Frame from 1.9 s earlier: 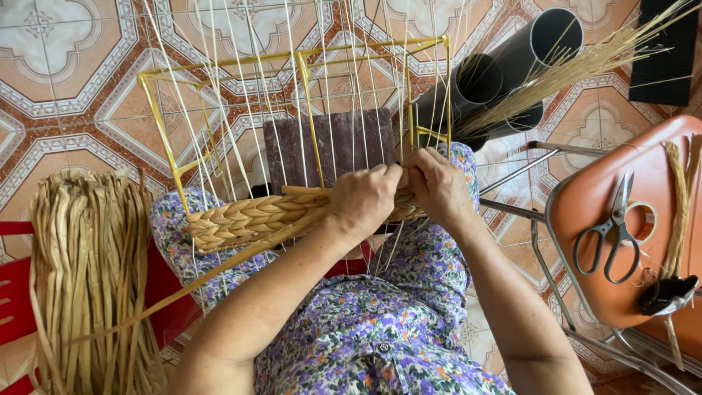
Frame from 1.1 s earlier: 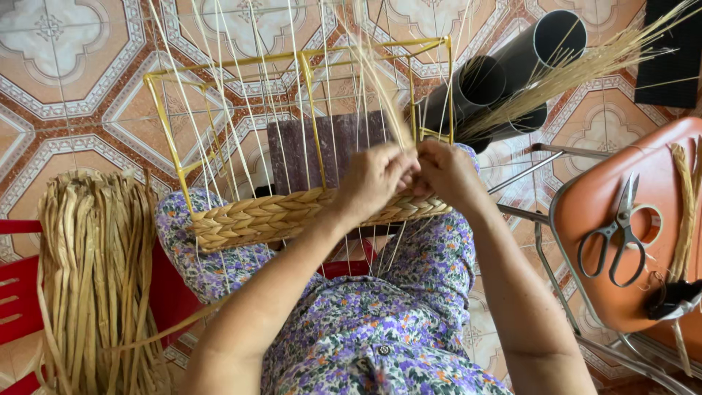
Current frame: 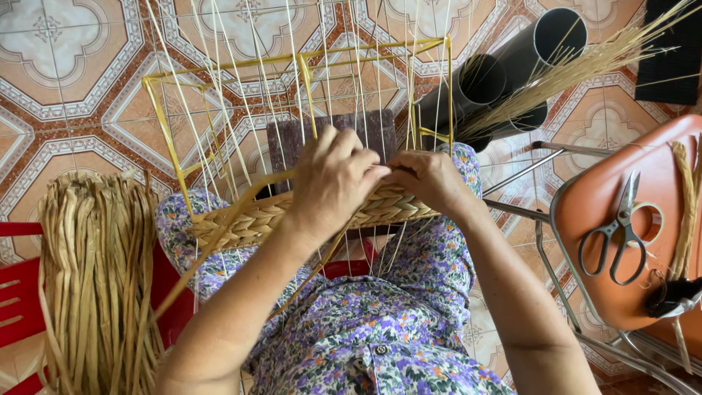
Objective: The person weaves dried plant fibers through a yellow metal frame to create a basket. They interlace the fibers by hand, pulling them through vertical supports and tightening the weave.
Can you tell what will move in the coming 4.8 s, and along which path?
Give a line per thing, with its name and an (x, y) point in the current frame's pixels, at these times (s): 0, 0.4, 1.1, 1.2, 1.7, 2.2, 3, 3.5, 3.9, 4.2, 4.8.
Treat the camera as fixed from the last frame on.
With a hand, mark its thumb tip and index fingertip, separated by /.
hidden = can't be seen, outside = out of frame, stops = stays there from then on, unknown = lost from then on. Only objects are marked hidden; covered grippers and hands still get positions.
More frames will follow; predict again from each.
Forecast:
short dried fiber strand: (316, 267) (344, 242) (341, 247) (341, 247) (330, 199) (319, 150) (303, 166) (305, 181) (298, 189) (346, 205) (344, 221)
long dried fiber strand: (219, 233) (302, 158) (355, 189) (357, 187) (255, 267) (255, 267) (255, 267) (255, 267) (254, 300) (243, 159) (333, 206)
left hand: (383, 175)/(371, 167) (384, 123)/(392, 143) (353, 197)/(342, 168) (347, 198)/(337, 182) (364, 191)/(364, 185) (258, 160)/(252, 148) (296, 164)/(320, 124) (336, 188)/(328, 180) (325, 207)/(339, 194) (250, 132)/(283, 155) (340, 140)/(362, 157)
right hand: (391, 176)/(390, 170) (401, 161)/(401, 164) (393, 164)/(398, 158) (394, 163)/(399, 158) (405, 152)/(404, 152) (375, 175)/(376, 170) (374, 176)/(375, 170) (378, 169)/(382, 161) (382, 180)/(372, 162) (364, 178)/(366, 172) (367, 168)/(371, 172)

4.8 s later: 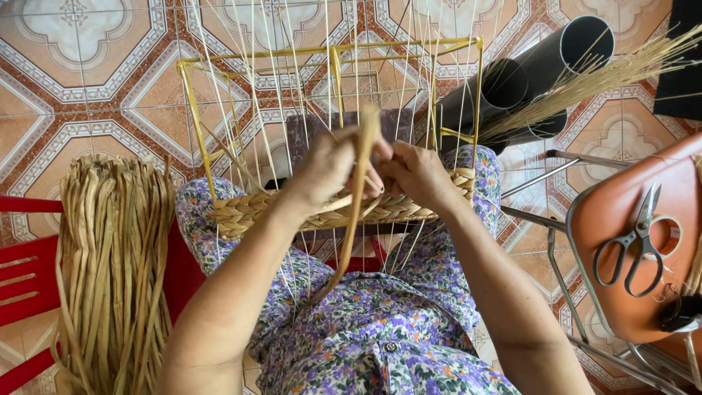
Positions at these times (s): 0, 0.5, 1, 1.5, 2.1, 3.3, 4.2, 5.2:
yellow metal basket frame with woven band: (343, 162) (346, 162) (344, 163) (342, 165) (360, 153) (339, 159) (347, 160) (346, 155)
short dried fiber strand: (367, 208) (367, 208) (344, 169) (323, 133) hidden hidden (321, 235) (330, 217)
long dried fiber strand: (356, 197) (238, 82) (149, 105) (133, 150) (207, 180) (181, 274) (314, 50) (349, 90)
left hand: (365, 133)/(384, 151) (339, 174)/(317, 135) (368, 221)/(346, 184) (320, 178)/(300, 172) (357, 138)/(378, 137) (314, 203)/(315, 201) (345, 183)/(341, 179) (292, 191)/(303, 192)
right hand: (383, 163)/(387, 168) (380, 170)/(381, 164) (388, 160)/(391, 151) (361, 173)/(366, 167) (383, 161)/(376, 155) (357, 181)/(354, 164) (361, 157)/(366, 144) (487, 163)/(487, 147)

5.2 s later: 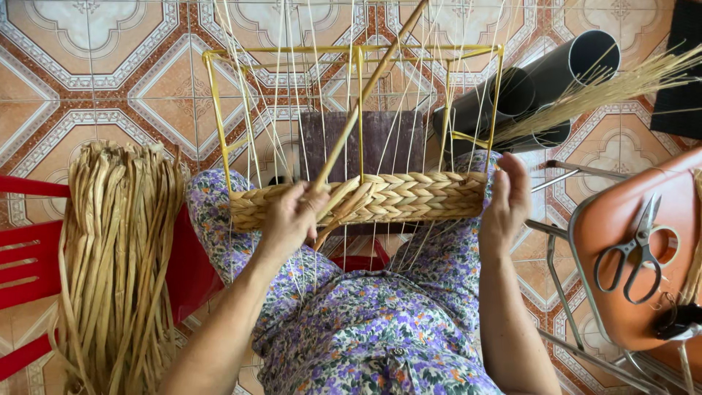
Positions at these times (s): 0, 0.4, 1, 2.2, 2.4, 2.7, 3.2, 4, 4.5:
yellow metal basket frame with woven band: (361, 156) (364, 156) (375, 157) stops
short dried fiber strand: (342, 214) (342, 214) (342, 214) hidden hidden (329, 166) (357, 142) (331, 196) hidden
long dried fiber strand: (367, 93) (340, 118) (204, 207) (202, 218) (180, 223) (176, 232) (176, 232) (221, 271) (303, 177)
left hand: (307, 188)/(317, 190) (282, 195)/(281, 196) (260, 221)/(245, 198) (327, 207)/(322, 208) (310, 189)/(308, 195) (334, 221)/(316, 220) (339, 156)/(356, 166) (327, 204)/(320, 188) (316, 186)/(307, 173)
right hand: (498, 170)/(499, 155) (485, 174)/(486, 157) (496, 172)/(495, 156) (376, 192)/(369, 169) (361, 198)/(357, 185) (357, 185)/(362, 178) (367, 177)/(370, 178) (362, 175)/(368, 173) (339, 183)/(341, 180)

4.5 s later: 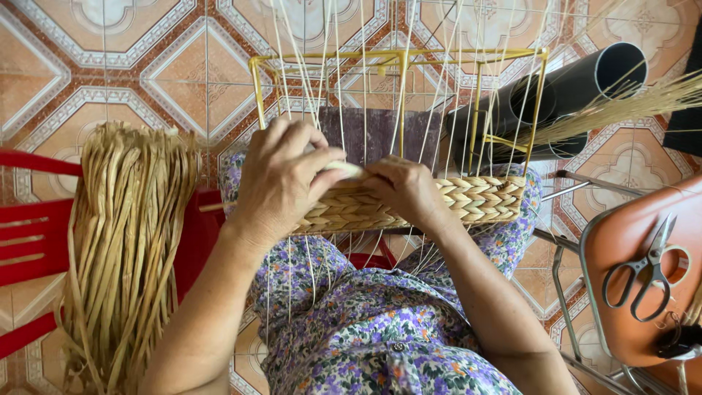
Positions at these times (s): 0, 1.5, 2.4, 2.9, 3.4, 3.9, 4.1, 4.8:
short dried fiber strand: hidden hidden hidden (266, 199) (254, 240) stops
long dried fiber strand: (335, 167) (196, 221) (213, 288) (255, 259) (253, 257) (254, 256) stops
left hand: (347, 177)/(339, 164) (330, 181)/(325, 173) (335, 191)/(328, 175) (218, 209)/(213, 206) (165, 203)/(160, 198) (149, 189)/(137, 194) (153, 194)/(138, 194) (133, 191)/(117, 193)
right hand: (365, 176)/(366, 173) (352, 184)/(349, 177) (353, 183)/(349, 179) (356, 178)/(356, 159) (384, 185)/(373, 175) stops

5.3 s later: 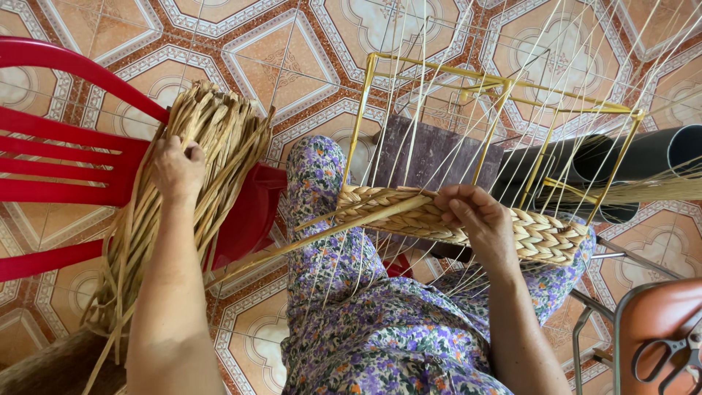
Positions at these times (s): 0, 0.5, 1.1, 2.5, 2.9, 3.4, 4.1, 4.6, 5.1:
long dried fiber strand: (320, 235) (319, 235) (335, 232) hidden hidden (278, 192) (284, 231) (284, 231) hidden
flat dried fiber strand: (165, 181) (158, 177) (284, 157) (300, 187) (298, 192) (252, 177) (268, 81) (382, 110) (257, 198)
left hand: (199, 146)/(185, 147) (189, 139)/(184, 139) (336, 162)/(349, 149) (418, 197)/(413, 188) (395, 215)/(411, 187) (388, 182)/(384, 183) (405, 164)/(381, 169) (401, 155)/(418, 160) (364, 181)/(356, 177)
right hand: (455, 202)/(447, 191) (454, 201)/(446, 191) (435, 201)/(435, 176) (430, 204)/(433, 202) (428, 175)/(434, 174) (405, 192)/(407, 183) (411, 182)/(415, 181) (417, 180)/(414, 170) (404, 189)/(409, 177)

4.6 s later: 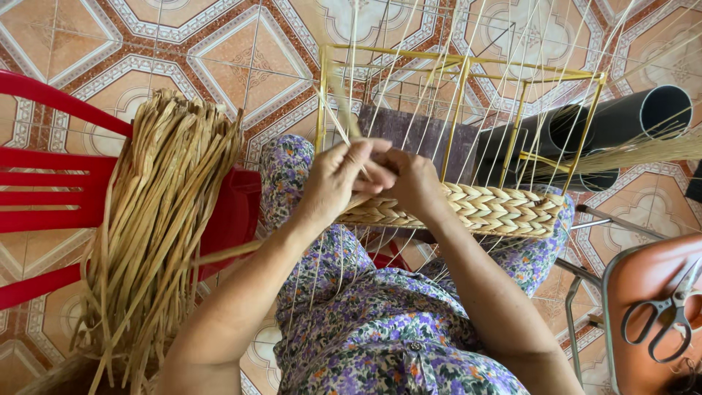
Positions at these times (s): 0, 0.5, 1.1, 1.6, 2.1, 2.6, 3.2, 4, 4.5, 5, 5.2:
flat dried fiber strand: (340, 104) (224, 208) (219, 210) (220, 197) (224, 156) (275, 135) (225, 207) (180, 185) (412, 169) (347, 190) (323, 198)
left hand: (362, 149)/(381, 152) (333, 178)/(324, 176) (359, 193)/(350, 180) (360, 189)/(355, 181) (359, 184)/(342, 179) (369, 142)/(369, 144) (329, 176)/(323, 167) (342, 172)/(329, 168) (339, 165)/(335, 165) (339, 175)/(341, 150) (303, 189)/(300, 168)
right hand: (386, 172)/(382, 162) (373, 182)/(377, 170) (376, 169)/(383, 166) (381, 161)/(377, 157) (359, 182)/(364, 175) (379, 168)/(381, 166) (365, 169)/(367, 165) (350, 165)/(353, 162) (357, 165)/(356, 159) (351, 174)/(347, 175) (348, 175)/(351, 169)

